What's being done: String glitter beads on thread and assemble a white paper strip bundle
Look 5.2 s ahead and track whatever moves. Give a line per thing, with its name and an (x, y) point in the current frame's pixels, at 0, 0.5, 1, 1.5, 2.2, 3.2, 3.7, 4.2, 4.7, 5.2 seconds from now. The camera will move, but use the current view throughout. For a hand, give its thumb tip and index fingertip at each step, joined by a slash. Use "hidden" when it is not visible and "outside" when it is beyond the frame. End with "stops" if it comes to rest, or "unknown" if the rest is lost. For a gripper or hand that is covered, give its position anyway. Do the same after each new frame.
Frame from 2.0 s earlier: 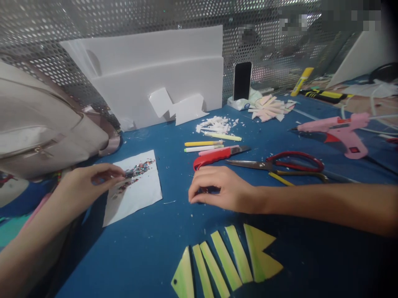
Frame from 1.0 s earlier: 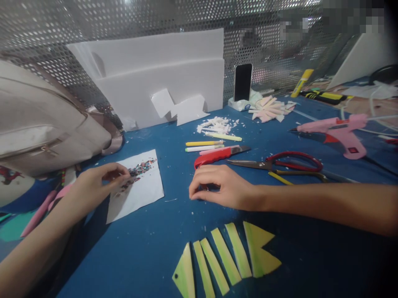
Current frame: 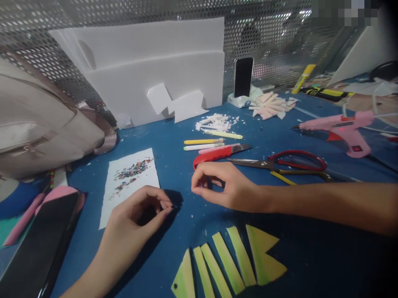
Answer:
thin clear beading thread: (192, 191) (195, 195) (195, 195) (195, 195) (191, 212) (192, 200) (196, 185) (197, 181) (197, 189) (195, 194)
tiny glitter bead: (172, 208) (178, 216) (178, 216) (176, 214) (186, 216) (187, 203) (196, 204) (205, 205) (184, 205) (182, 208)
left hand: (168, 207)/(167, 206) (174, 211)/(166, 207) (176, 211)/(166, 206) (173, 209)/(165, 206) (182, 217)/(177, 217) (181, 204)/(182, 206) (195, 205)/(196, 202) (201, 202)/(201, 208) (180, 204)/(176, 206) (177, 208)/(174, 204)
right hand: (195, 192)/(196, 192) (200, 196)/(205, 199) (200, 194)/(204, 198) (199, 193)/(205, 198) (195, 211)/(199, 213) (200, 200)/(193, 203) (198, 183)/(198, 186) (199, 181)/(199, 182) (202, 191)/(203, 192) (202, 196)/(203, 197)

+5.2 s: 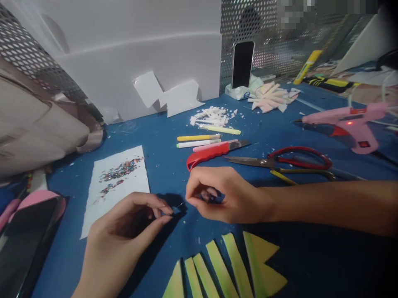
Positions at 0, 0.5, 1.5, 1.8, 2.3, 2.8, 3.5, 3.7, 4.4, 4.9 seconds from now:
thin clear beading thread: (186, 201) (186, 201) (186, 205) (185, 208) (180, 217) (179, 216) (178, 214) (178, 217) (179, 222) (182, 210)
left hand: (167, 215)/(163, 211) (167, 214)/(163, 212) (167, 212)/(164, 209) (168, 213)/(167, 210) (170, 214)/(170, 218) (174, 213)/(174, 213) (172, 218)/(171, 211) (173, 218)/(170, 210) (175, 219)/(171, 213) (166, 218)/(165, 212)
right hand: (194, 203)/(194, 205) (193, 203)/(194, 205) (193, 208)/(193, 209) (193, 211)/(195, 214) (186, 219)/(182, 215) (185, 219)/(183, 215) (184, 219)/(184, 213) (185, 219)/(182, 215) (185, 222)/(182, 218) (188, 213)/(189, 213)

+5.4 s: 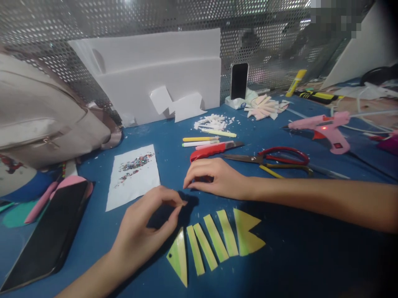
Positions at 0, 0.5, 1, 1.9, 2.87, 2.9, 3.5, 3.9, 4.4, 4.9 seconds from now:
thin clear beading thread: (185, 190) (187, 190) (188, 183) (193, 173) (192, 178) (192, 178) (193, 177) (192, 183) (190, 193) (190, 191)
tiny glitter bead: hidden hidden hidden hidden hidden hidden (150, 161) (184, 195) (185, 197) (186, 198)
left hand: (173, 206)/(180, 206) (168, 195)/(169, 192) (165, 190)/(163, 186) (170, 183)/(168, 180) (174, 182)/(178, 173) (170, 180)/(174, 169) (147, 163)/(148, 166) (181, 194)/(178, 190) (182, 195)/(179, 188) (182, 194)/(178, 187)
right hand: (189, 187)/(187, 191) (189, 190)/(193, 191) (191, 183)/(188, 181) (195, 175)/(196, 176) (192, 179)/(193, 180) (192, 178)/(193, 179) (193, 177)/(195, 178) (194, 184)/(197, 183) (193, 191)/(195, 192) (194, 191)/(196, 192)

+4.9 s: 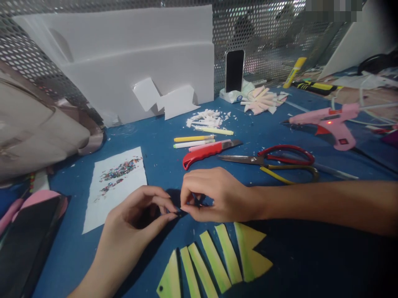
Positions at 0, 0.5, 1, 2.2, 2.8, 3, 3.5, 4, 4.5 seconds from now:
thin clear beading thread: (182, 208) (181, 210) (178, 214) (178, 212) (183, 192) (183, 192) (183, 190) (183, 205) (183, 208)
tiny glitter bead: hidden hidden hidden hidden hidden (164, 166) (160, 170) (174, 212) (176, 214)
left hand: (173, 210)/(168, 201) (172, 209)/(168, 202) (171, 210)/(168, 204) (167, 208)/(174, 216) (161, 165)/(161, 166) (162, 165)/(162, 167) (158, 171)/(155, 173) (169, 210)/(166, 204) (171, 214)/(167, 207)
right hand: (187, 208)/(189, 209) (185, 208)/(188, 210) (182, 214)/(181, 214) (182, 214)/(182, 213) (185, 191)/(185, 192) (185, 192)/(186, 193) (185, 190)/(186, 191) (188, 204)/(190, 208) (188, 207)/(191, 209)

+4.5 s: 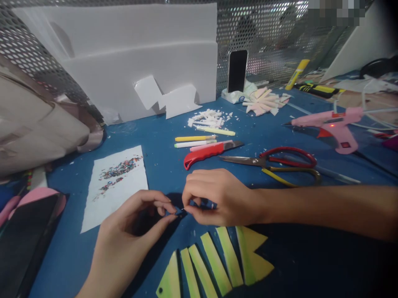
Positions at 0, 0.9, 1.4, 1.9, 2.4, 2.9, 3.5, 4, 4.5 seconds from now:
thin clear beading thread: (185, 209) (184, 209) (184, 209) (184, 210) (184, 210) (184, 210) (182, 218) (184, 219) (184, 215)
tiny glitter bead: (177, 214) (178, 215) (178, 215) (177, 215) (177, 215) (178, 215) (182, 221) (185, 222) hidden
left hand: (172, 215)/(168, 208) (172, 214)/(168, 206) (173, 214)/(168, 206) (172, 213)/(169, 207) (171, 213)/(168, 206) (171, 214)/(169, 207) (177, 217)/(173, 210) (180, 215)/(173, 205) (175, 214)/(170, 203)
right hand: (190, 208)/(192, 210) (190, 209)/(193, 212) (190, 209)/(192, 212) (189, 208)/(193, 212) (189, 209)/(192, 211) (189, 209)/(193, 211) (186, 214)/(184, 215) (184, 218)/(183, 216) (192, 214)/(189, 217)

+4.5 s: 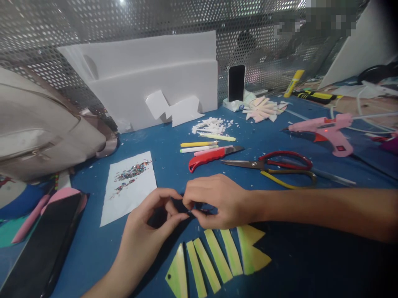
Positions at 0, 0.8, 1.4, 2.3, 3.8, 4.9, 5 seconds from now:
thin clear beading thread: (189, 210) (187, 204) (189, 209) (191, 220) (195, 199) (190, 214) (190, 214)
tiny glitter bead: hidden hidden hidden (178, 174) (179, 203) (189, 215) (190, 216)
left hand: (181, 210)/(177, 200) (176, 202)/(181, 204) (162, 165)/(167, 161) (175, 174)/(172, 178) (176, 202)/(170, 194) (186, 211)/(179, 210) (185, 212)/(177, 210)
right hand: (196, 210)/(193, 212) (197, 203)/(196, 208) (194, 207)/(195, 211) (194, 218)/(196, 220) (201, 200)/(204, 204) (194, 212)/(189, 215) (193, 212)/(190, 216)

